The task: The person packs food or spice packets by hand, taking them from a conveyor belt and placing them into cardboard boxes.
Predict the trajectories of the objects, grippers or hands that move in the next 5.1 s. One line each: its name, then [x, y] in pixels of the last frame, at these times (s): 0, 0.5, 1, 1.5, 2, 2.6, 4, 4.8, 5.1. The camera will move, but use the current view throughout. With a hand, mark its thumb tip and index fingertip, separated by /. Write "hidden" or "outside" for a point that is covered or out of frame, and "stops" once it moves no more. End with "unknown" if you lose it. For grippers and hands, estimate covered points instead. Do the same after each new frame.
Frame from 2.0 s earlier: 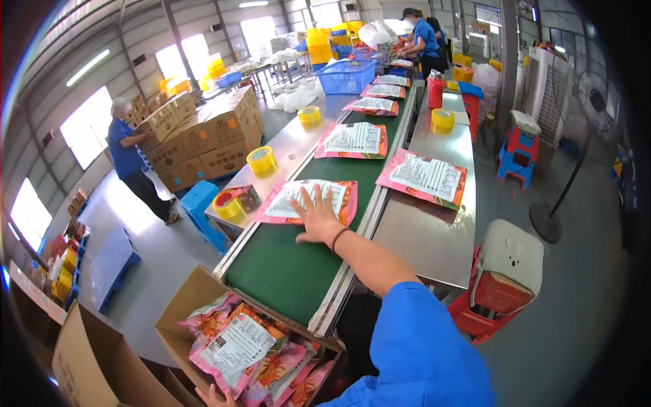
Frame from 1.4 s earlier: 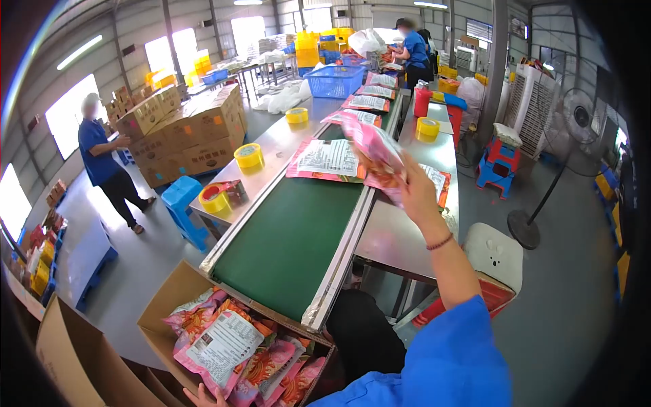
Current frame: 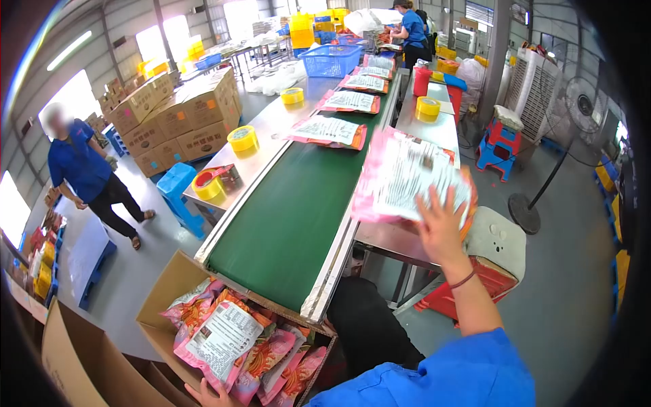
open cardboard box: [92, 361] [92, 361] [92, 361] [92, 361] [92, 361] hidden [225, 348] stops
pink food packet: [328, 131] [328, 131] [311, 165] [394, 108] [413, 154] stops
pink food packet: [351, 102] [351, 102] [351, 102] [351, 102] [351, 102] [274, 207] [232, 323] [268, 356] [295, 369]
pink food packet: [365, 83] [365, 83] [365, 83] [365, 83] [365, 83] [365, 83] [365, 83] [193, 327] [239, 356]
left hand: [220, 384]/[204, 378] [219, 389]/[205, 385] [219, 385]/[182, 384] [217, 384]/[202, 380] outside unknown
right hand: [421, 225]/[424, 199] [372, 199]/[379, 180] [302, 179]/[303, 159] [424, 137]/[419, 114] [406, 170]/[407, 151] [303, 230]/[292, 194] [258, 297]/[262, 293] [188, 310]/[185, 303] [250, 354]/[244, 351]

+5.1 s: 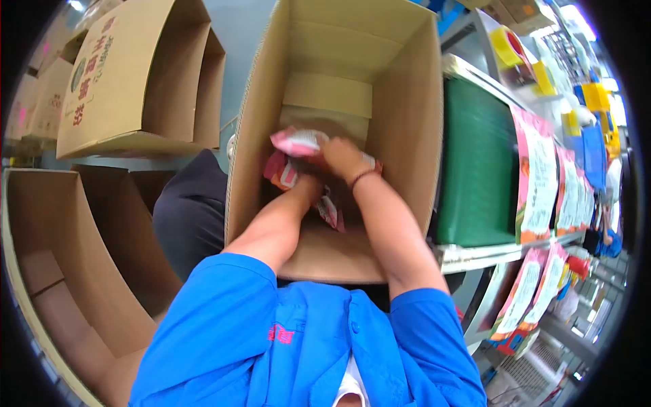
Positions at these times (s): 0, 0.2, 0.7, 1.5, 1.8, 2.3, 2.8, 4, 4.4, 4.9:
pink food packet: [303, 189] [304, 213] [315, 211] stops
pink food packet: [320, 148] [317, 174] [326, 190] stops
pink food packet: [536, 173] [536, 173] [536, 173] [364, 67] [320, 107] [295, 171] hidden [326, 170] stops
pink food packet: [568, 188] [568, 188] [568, 188] [542, 143] [438, 68] [328, 148] hidden [335, 143] stops
pink food packet: hidden hidden [566, 195] [566, 195] [566, 195] [566, 195] [566, 195] [441, 75] [337, 81] [323, 116]
pink food packet: hidden hidden hidden hidden hidden hidden [575, 204] [553, 185] [509, 150] [461, 130]
left hand: [311, 202]/[313, 191] [315, 211]/[318, 190] [387, 176]/[386, 163] [379, 95]/[384, 80] [328, 113]/[337, 94] [324, 174]/[323, 154] [341, 161]/[337, 160] [437, 67]/[433, 40] [323, 88]/[331, 75] [321, 118]/[328, 104]
right hand: [322, 153]/[319, 140] [325, 185]/[314, 167] [327, 145]/[327, 133] [562, 170]/[565, 160] [483, 68]/[479, 64] [326, 166]/[327, 139] [329, 121]/[329, 120] [557, 184]/[560, 175] [608, 143]/[613, 118] [495, 152]/[492, 135]

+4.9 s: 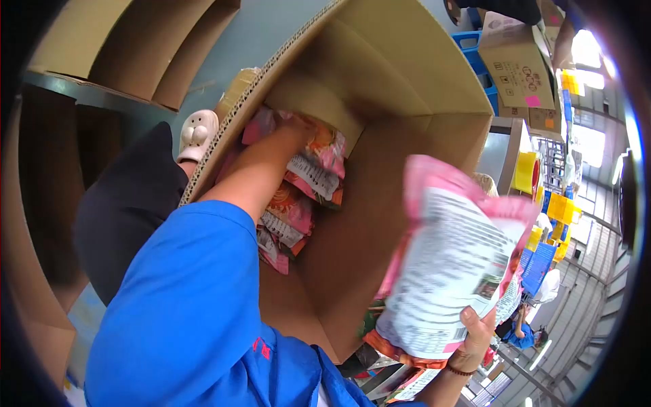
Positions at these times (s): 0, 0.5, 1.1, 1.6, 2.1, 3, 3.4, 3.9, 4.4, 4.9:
pink food packet: [305, 137] [275, 149] [304, 161] [304, 161] [304, 161] [304, 161] [304, 161] [304, 161] hidden hidden
pink food packet: [453, 265] [331, 136] [377, 179] [402, 250] hidden hidden hidden hidden hidden hidden
pink food packet: [498, 299] [498, 299] [498, 299] [417, 211] [408, 96] [328, 113] [331, 115] [312, 108] [311, 107] [327, 123]
pink food packet: hidden hidden [515, 363] [515, 363] [508, 310] [509, 293] [502, 176] [359, 104] [346, 103] [362, 123]
pink food packet: hidden hidden [501, 309] [501, 309] [501, 309] [501, 309] [501, 309] [501, 309] [501, 309] [503, 398]
left hand: [302, 141]/[316, 127] [296, 151]/[300, 136] [366, 170]/[351, 130] [475, 293]/[468, 272] [530, 220]/[520, 207] [303, 129]/[314, 124] [313, 127]/[316, 121] [311, 135]/[307, 136] [309, 133]/[309, 127] [429, 239]/[416, 232]
right hand: [473, 311]/[477, 281] [327, 156]/[329, 126] [544, 312]/[572, 295] [476, 326]/[503, 327] [484, 306]/[507, 292] [521, 337]/[539, 322] [530, 233]/[548, 192] [350, 102]/[353, 89] [329, 103]/[340, 100] [548, 281]/[572, 258]

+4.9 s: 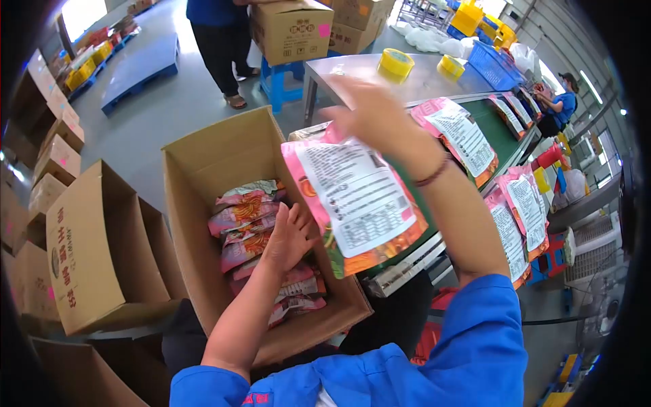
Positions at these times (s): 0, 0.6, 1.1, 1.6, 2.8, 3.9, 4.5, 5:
pink food packet: [526, 209] [526, 209] [526, 209] [526, 209] [533, 196] [496, 208] [264, 235] [277, 242]
pink food packet: [356, 198] [292, 233] [276, 294] hidden hidden [291, 317] stops
pink food packet: [458, 137] [423, 142] [268, 257] [276, 282] [284, 295] stops
pink food packet: [507, 115] [507, 115] [507, 115] [507, 115] [507, 115] [285, 158] [268, 269] [279, 275]
left hand: [279, 206]/[307, 204] [270, 244]/[271, 235] [270, 311]/[269, 309] [288, 330]/[291, 326] [357, 212]/[351, 228] [275, 165]/[273, 158] [262, 292]/[262, 291] [281, 291]/[268, 288]
right hand: [330, 113]/[326, 80] [444, 144]/[438, 126] [304, 235]/[303, 222] [296, 321]/[276, 287] [544, 219]/[547, 207] [516, 242]/[505, 225] [266, 244]/[254, 228] [297, 227]/[293, 204]

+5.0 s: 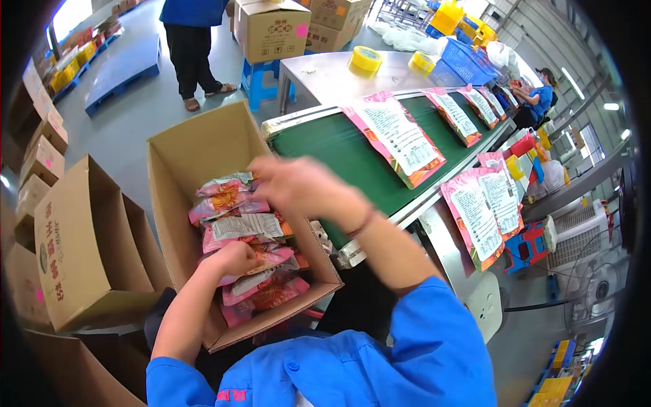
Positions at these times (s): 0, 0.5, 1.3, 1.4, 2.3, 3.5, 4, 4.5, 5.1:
pink food packet: [395, 137] [368, 151] [208, 166] [217, 202] [220, 232] hidden hidden hidden hidden
pink food packet: [453, 115] [453, 115] [409, 119] [409, 116] [227, 191] hidden hidden hidden hidden
pink food packet: [479, 106] [479, 106] [479, 106] [479, 106] [479, 106] [384, 134] [358, 154] [317, 168] [220, 128]
pink food packet: hidden hidden hidden hidden [466, 118] [466, 118] [466, 118] [466, 118] [388, 131]
left hand: [256, 268]/[244, 267] [314, 160]/[311, 167] [204, 179]/[206, 164] [211, 217]/[213, 208] [233, 234]/[234, 223] [325, 189]/[320, 191] [301, 176]/[297, 182] [287, 173]/[295, 172] [216, 140]/[206, 125]
right hand: [263, 193]/[261, 175] [405, 186]/[411, 165] [423, 128]/[421, 109] [422, 125]/[417, 108] [244, 226]/[245, 222] [400, 174]/[425, 142] [361, 207]/[392, 160] [331, 237]/[347, 182] [389, 148]/[393, 111]

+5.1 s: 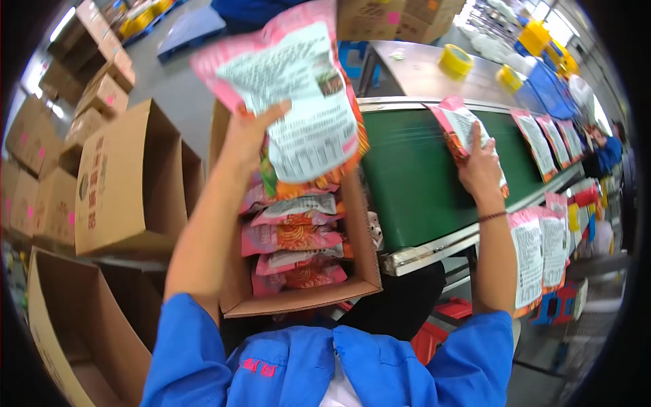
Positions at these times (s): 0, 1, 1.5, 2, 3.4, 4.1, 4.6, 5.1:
pink food packet: [295, 97] [256, 166] [273, 161] hidden hidden hidden hidden hidden
pink food packet: [468, 142] [286, 142] [287, 140] [287, 140] [287, 140] [287, 140] [287, 140] hidden
pink food packet: [534, 142] [534, 142] [534, 142] [443, 151] [298, 242] [306, 282] stops
pink food packet: [554, 139] [554, 139] [554, 139] [554, 139] [454, 129] [285, 245] [318, 249] [318, 249]
left hand: [288, 108]/[281, 90] [283, 171]/[284, 167] [270, 169]/[272, 151] [378, 149]/[366, 135] [279, 254]/[293, 243] [298, 279]/[306, 271] [314, 244]/[316, 235] [433, 176]/[416, 180]
right hand: [466, 161]/[479, 123] [288, 149]/[283, 142] [349, 95]/[348, 70] [478, 168]/[496, 152] [483, 147]/[484, 112] [306, 274]/[293, 249] unknown

